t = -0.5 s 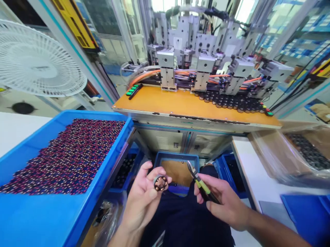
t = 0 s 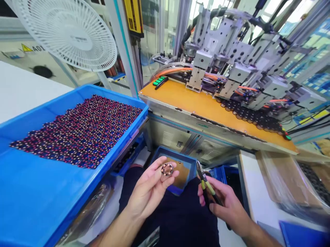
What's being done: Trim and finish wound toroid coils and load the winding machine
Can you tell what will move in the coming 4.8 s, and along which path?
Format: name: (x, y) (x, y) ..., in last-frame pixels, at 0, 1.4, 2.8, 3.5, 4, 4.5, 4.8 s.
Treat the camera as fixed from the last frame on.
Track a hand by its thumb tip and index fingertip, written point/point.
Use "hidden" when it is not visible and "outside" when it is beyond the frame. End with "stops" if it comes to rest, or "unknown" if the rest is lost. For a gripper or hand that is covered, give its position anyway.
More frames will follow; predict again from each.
wound toroid coil: (167, 169) (79, 180) hidden hidden hidden hidden hidden
green-handled cutting pliers: (207, 186) (174, 95) hidden hidden hidden hidden hidden
left hand: (166, 171)/(166, 159) (79, 183)/(84, 178) (324, 179)/(319, 172) outside/(329, 205) outside outside outside

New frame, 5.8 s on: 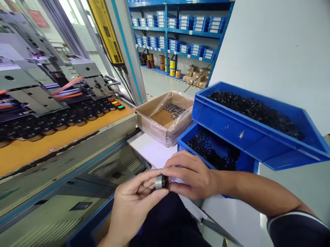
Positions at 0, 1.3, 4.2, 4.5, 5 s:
silver metal ring core: (159, 182) (159, 184) (131, 185) (140, 180) (165, 178)
black plastic insert ring: (164, 182) (164, 186) (136, 184) hidden hidden
black plastic end cap: hidden hidden hidden (216, 110) (170, 177)
left hand: (167, 188)/(162, 170) (168, 190)/(164, 172) (140, 188)/(135, 177) (150, 184)/(145, 172) (172, 183)/(168, 168)
right hand: (168, 185)/(163, 178) (169, 189)/(164, 181) (242, 80)/(238, 92) (218, 112)/(215, 111) (173, 174)/(169, 174)

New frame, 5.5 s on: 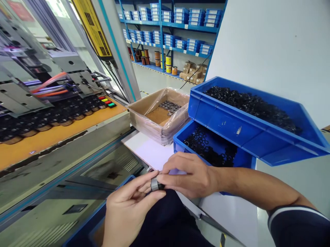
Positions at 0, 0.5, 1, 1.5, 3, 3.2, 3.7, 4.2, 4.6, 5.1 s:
silver metal ring core: hidden hidden hidden hidden hidden hidden hidden hidden (140, 136) (140, 191)
black plastic end cap: (160, 185) (158, 180) (158, 183) (159, 179) hidden hidden hidden hidden hidden hidden
left hand: (164, 189)/(156, 171) (168, 189)/(159, 174) (158, 194)/(157, 178) (153, 189)/(155, 171) outside (63, 118)/(55, 113) unknown
right hand: (166, 185)/(159, 181) (168, 189)/(159, 181) (167, 192)/(158, 187) (163, 191)/(163, 181) (193, 157)/(195, 161) (191, 155)/(195, 158) (203, 152)/(197, 153) (199, 150)/(191, 153) (194, 148)/(191, 148) (154, 193)/(152, 183)

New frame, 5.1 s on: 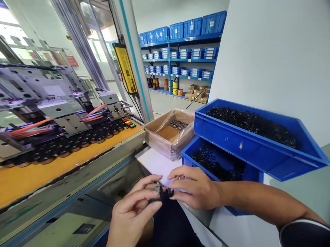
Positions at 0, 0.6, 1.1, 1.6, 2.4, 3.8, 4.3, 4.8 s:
silver metal ring core: (158, 193) (165, 191) (168, 188) (168, 191) (168, 193) hidden hidden (168, 183)
black plastic insert ring: (170, 192) (171, 191) (173, 188) (173, 190) (173, 191) hidden hidden (165, 180)
left hand: (160, 198)/(160, 192) (169, 198)/(165, 187) (173, 195)/(170, 179) (174, 197)/(171, 181) (174, 199)/(171, 182) unknown
right hand: (170, 194)/(168, 186) (172, 198)/(171, 187) (173, 193)/(172, 185) (175, 191)/(172, 185) (176, 195)/(172, 188) (172, 191)/(168, 186) (200, 130)/(199, 127) (231, 116)/(233, 114)

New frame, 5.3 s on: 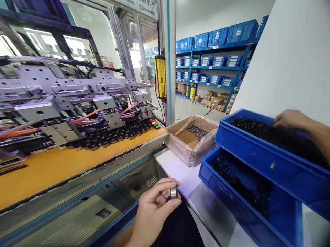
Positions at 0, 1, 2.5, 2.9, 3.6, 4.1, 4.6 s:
silver metal ring core: (174, 192) (197, 200) (205, 196) (205, 200) hidden hidden hidden
black plastic end cap: hidden (206, 199) (204, 191) (205, 196) hidden hidden hidden
left hand: (181, 197)/(178, 186) (202, 209)/(199, 189) (199, 196)/(200, 182) (198, 200)/(205, 196) (126, 139)/(123, 138) (194, 139)/(192, 135) (203, 142)/(202, 139)
right hand: (266, 115)/(276, 123) (211, 207)/(206, 197) (209, 199)/(208, 192) (211, 201)/(207, 195) (231, 171)/(216, 164) unknown

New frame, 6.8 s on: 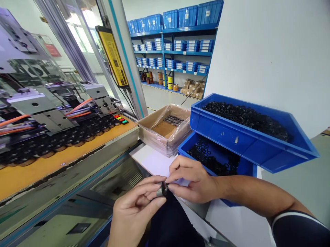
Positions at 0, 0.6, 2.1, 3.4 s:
left hand: (164, 197)/(162, 186) (165, 198)/(161, 178) stops
right hand: (169, 187)/(166, 187) (167, 192)/(163, 187) (166, 198)/(165, 189) (167, 195)/(162, 185)

